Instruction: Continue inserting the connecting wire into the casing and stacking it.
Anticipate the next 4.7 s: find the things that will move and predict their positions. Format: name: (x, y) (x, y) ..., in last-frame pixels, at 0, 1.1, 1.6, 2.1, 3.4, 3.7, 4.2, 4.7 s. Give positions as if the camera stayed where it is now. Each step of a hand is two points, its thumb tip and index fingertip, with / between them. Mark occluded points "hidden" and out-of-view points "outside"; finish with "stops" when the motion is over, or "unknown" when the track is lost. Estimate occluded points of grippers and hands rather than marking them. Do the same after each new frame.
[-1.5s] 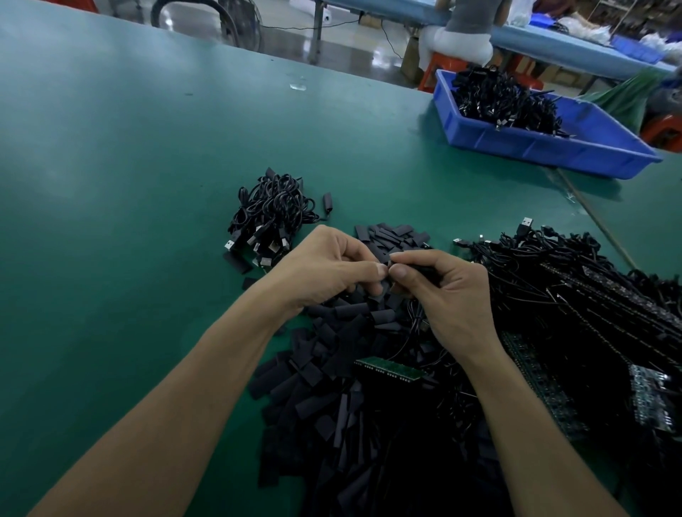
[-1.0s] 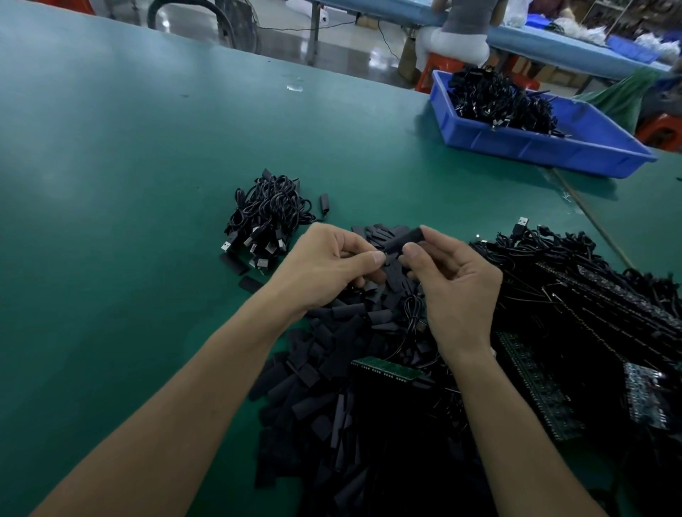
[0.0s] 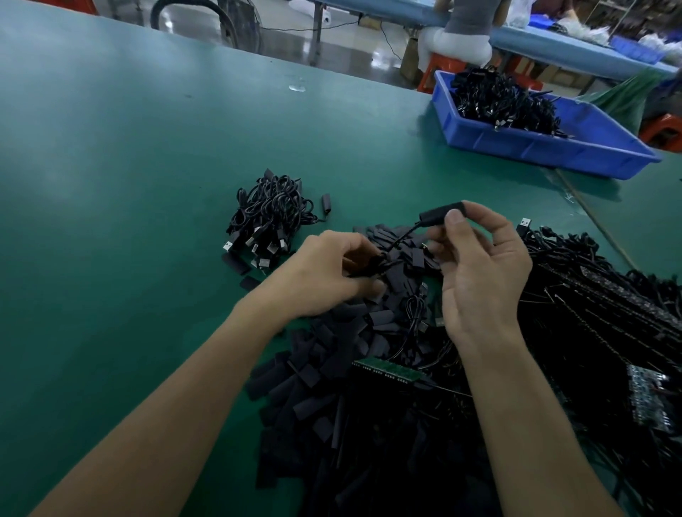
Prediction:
black USB cable with small circuit board: (396, 241) (278, 191) hidden hidden hidden hidden hidden hidden
green circuit board strip with attached cables: (388, 371) (388, 312) (422, 270) (422, 274) (357, 352) stops
black USB cable with small circuit board: hidden hidden hidden hidden (368, 213) (363, 212) (370, 238) (374, 245)
black sleeve casing: hidden hidden hidden hidden hidden (412, 285) (417, 259) (414, 260)
left hand: (385, 286)/(381, 262) (262, 183)/(269, 168) (409, 267)/(396, 267) (409, 278)/(401, 280) (352, 223)/(358, 218) (350, 222)/(354, 213) (362, 246)/(356, 241) (366, 251)/(360, 245)
right hand: (447, 216)/(456, 207) (373, 309)/(371, 309) (408, 266)/(406, 261) (410, 272)/(410, 266) (410, 289)/(422, 270) (409, 294)/(410, 280) (419, 253)/(414, 245) (399, 260)/(404, 245)

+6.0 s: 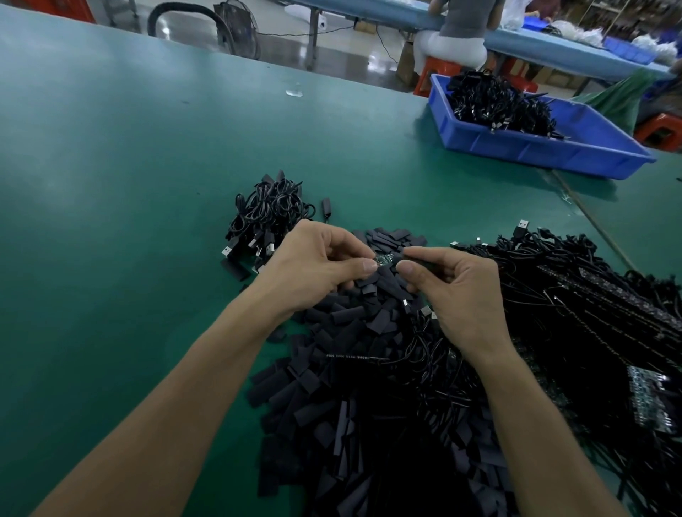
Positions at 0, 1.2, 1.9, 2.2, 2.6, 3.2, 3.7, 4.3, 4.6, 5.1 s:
green circuit board strip with attached cables: (358, 357) (358, 357) (358, 357) (358, 357) (358, 357) (358, 357) (358, 357) (373, 323) (420, 275) (423, 276)
black USB cable with small circuit board: (382, 260) (378, 265) (381, 267) (381, 253) (378, 237) (393, 243) (328, 197) (292, 190) hidden hidden
black sleeve casing: (411, 264) (407, 267) (407, 266) (402, 243) (401, 228) (419, 225) (332, 190) hidden hidden hidden
left hand: (373, 266)/(371, 264) (373, 264)/(367, 274) (380, 269)/(376, 277) (381, 255)/(379, 262) (379, 241)/(379, 245) (398, 262)/(391, 245) (334, 213)/(327, 199) (291, 193)/(283, 179) (387, 230)/(378, 240) (414, 282)/(408, 288)
right hand: (396, 263)/(404, 246) (391, 270)/(391, 256) (388, 269)/(396, 245) (401, 243)/(419, 222) (386, 238)/(420, 209) (423, 224)/(435, 210) (385, 267)/(386, 244) (365, 331)/(362, 331) (405, 281)/(407, 277) (416, 275)/(396, 276)

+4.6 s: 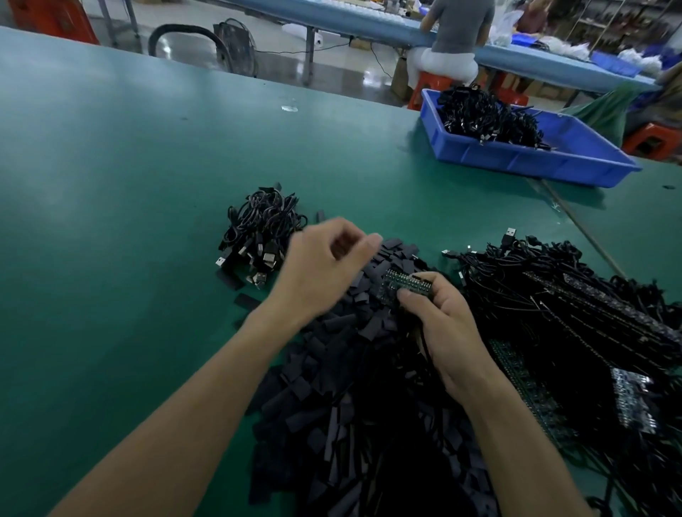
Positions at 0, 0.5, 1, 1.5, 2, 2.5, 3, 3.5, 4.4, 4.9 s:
green circuit board strip with attached cables: (408, 282) (411, 283) (503, 259) (392, 316) (367, 358) stops
black USB cable with small circuit board: hidden hidden (319, 199) (320, 167) (350, 224) (355, 235) (360, 257) (367, 263) (377, 265) (373, 272)
black sleeve casing: hidden hidden hidden hidden hidden hidden (398, 283) (406, 272) (408, 271) (395, 274)
left hand: (376, 239)/(368, 249) (402, 290)/(396, 295) (319, 189)/(321, 190) (302, 173)/(324, 161) (331, 227)/(348, 222) (341, 236)/(343, 235) (348, 255)/(352, 252) (353, 264)/(356, 258) (363, 266)/(366, 264) (370, 273)/(362, 269)
right hand: (394, 289)/(396, 285) (404, 283)/(385, 284) (489, 250)/(494, 249) (384, 306)/(373, 338) (394, 316)/(392, 293) (356, 335)/(368, 311) (380, 286)/(390, 276) (391, 275)/(397, 259) (388, 270)/(397, 256) (381, 280)/(384, 265)

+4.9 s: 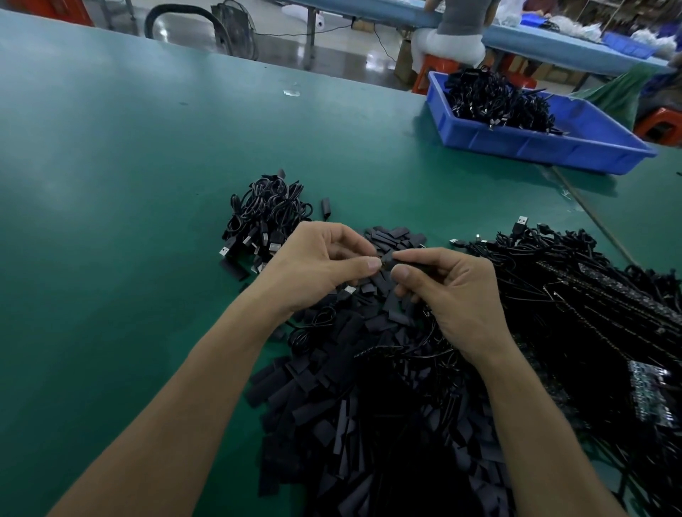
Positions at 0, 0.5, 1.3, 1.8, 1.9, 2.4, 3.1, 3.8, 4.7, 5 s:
green circuit board strip with attached cables: (377, 350) (377, 350) (377, 350) (377, 350) (377, 350) (377, 350) (377, 350) (376, 354) (426, 270) (423, 272)
black USB cable with small circuit board: (382, 261) (380, 262) (377, 264) (379, 269) (379, 267) (377, 250) (381, 241) (297, 167) hidden hidden
black sleeve casing: (405, 263) (406, 263) (403, 265) (402, 269) (403, 265) (401, 242) (424, 232) (329, 185) hidden hidden
left hand: (379, 262)/(371, 258) (376, 267)/(368, 275) (374, 269)/(368, 278) (376, 272)/(371, 279) (373, 272)/(370, 279) (373, 255)/(378, 256) (385, 266)/(378, 248) (284, 170)/(297, 185) (404, 240)/(391, 257) (425, 286)/(413, 286)
right hand: (391, 269)/(394, 254) (393, 267)/(396, 254) (390, 271)/(394, 252) (389, 269)/(391, 255) (389, 268)/(396, 246) (391, 249)/(420, 220) (435, 233)/(438, 224) (353, 390)/(344, 350) (409, 278)/(416, 269) (426, 280)/(428, 276)

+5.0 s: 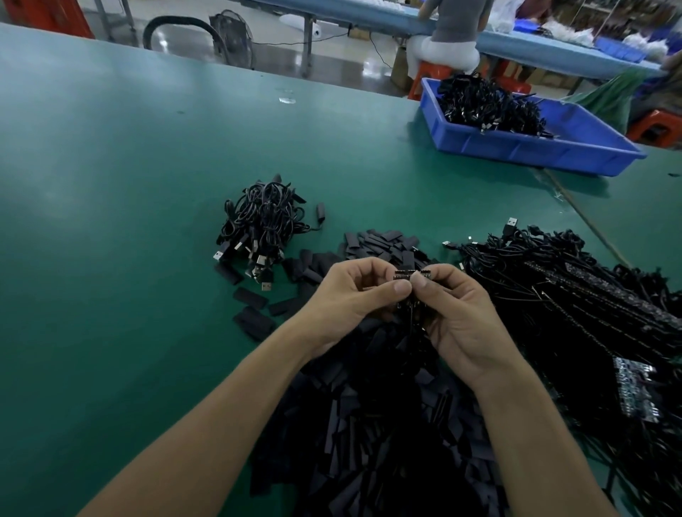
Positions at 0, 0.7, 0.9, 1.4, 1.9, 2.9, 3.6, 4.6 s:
green circuit board strip with attached cables: (411, 274) (474, 246) (378, 316) (350, 350) stops
black USB cable with small circuit board: hidden (331, 183) (351, 180) (354, 215) (360, 227) (358, 224) (369, 256) (370, 265)
black sleeve casing: hidden hidden hidden hidden hidden (367, 293) (402, 263) (398, 267)
left hand: (413, 287)/(402, 288) (329, 174)/(338, 198) (336, 170)/(364, 187) (337, 227)/(347, 225) (346, 233)/(348, 227) (345, 230)/(348, 226) (356, 257)/(360, 254) (358, 263)/(368, 265)
right hand: (413, 282)/(416, 278) (462, 243)/(469, 250) (372, 304)/(372, 321) (394, 286)/(402, 264) (390, 305)/(402, 279) (358, 295)/(370, 293) (388, 264)/(390, 248) (382, 277)/(382, 255)

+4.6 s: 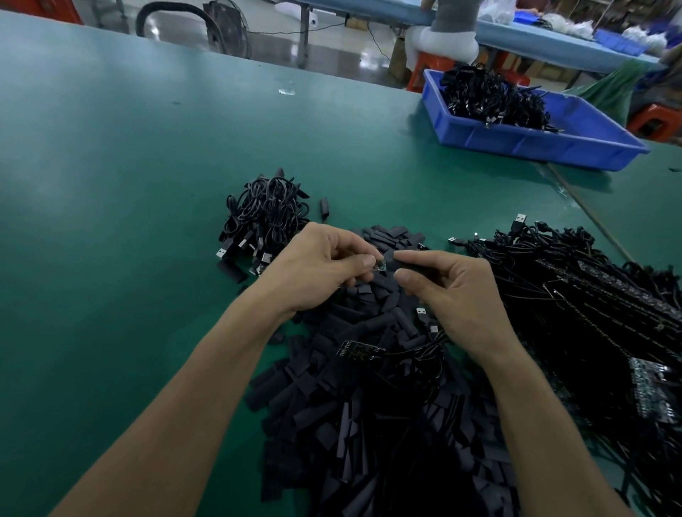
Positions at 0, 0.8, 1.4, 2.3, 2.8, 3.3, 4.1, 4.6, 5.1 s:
green circuit board strip with attached cables: (361, 351) (361, 351) (361, 351) (361, 351) (361, 351) (355, 336) (414, 260) (508, 248) (341, 337)
black USB cable with small circuit board: (380, 263) (382, 259) (381, 261) (393, 246) (372, 201) (250, 167) hidden hidden hidden
black sleeve casing: (409, 265) (412, 264) (407, 261) (418, 231) (407, 206) (237, 165) hidden hidden hidden
black USB cable with small circuit board: hidden hidden hidden hidden hidden hidden hidden (355, 211) (339, 171)
left hand: (367, 261)/(378, 263) (376, 256)/(370, 270) (377, 258)/(375, 276) (395, 249)/(395, 257) (365, 190)/(341, 234) (277, 194)/(253, 147) (419, 275)/(406, 278) (361, 203)/(374, 217) (327, 192)/(351, 169)
right hand: (393, 275)/(394, 253) (394, 268)/(398, 250) (388, 265)/(394, 236) (408, 234)/(428, 216) (419, 234)/(438, 214) (359, 338)/(364, 343) (422, 266)/(413, 269) (498, 245)/(504, 254) (400, 288)/(389, 292)

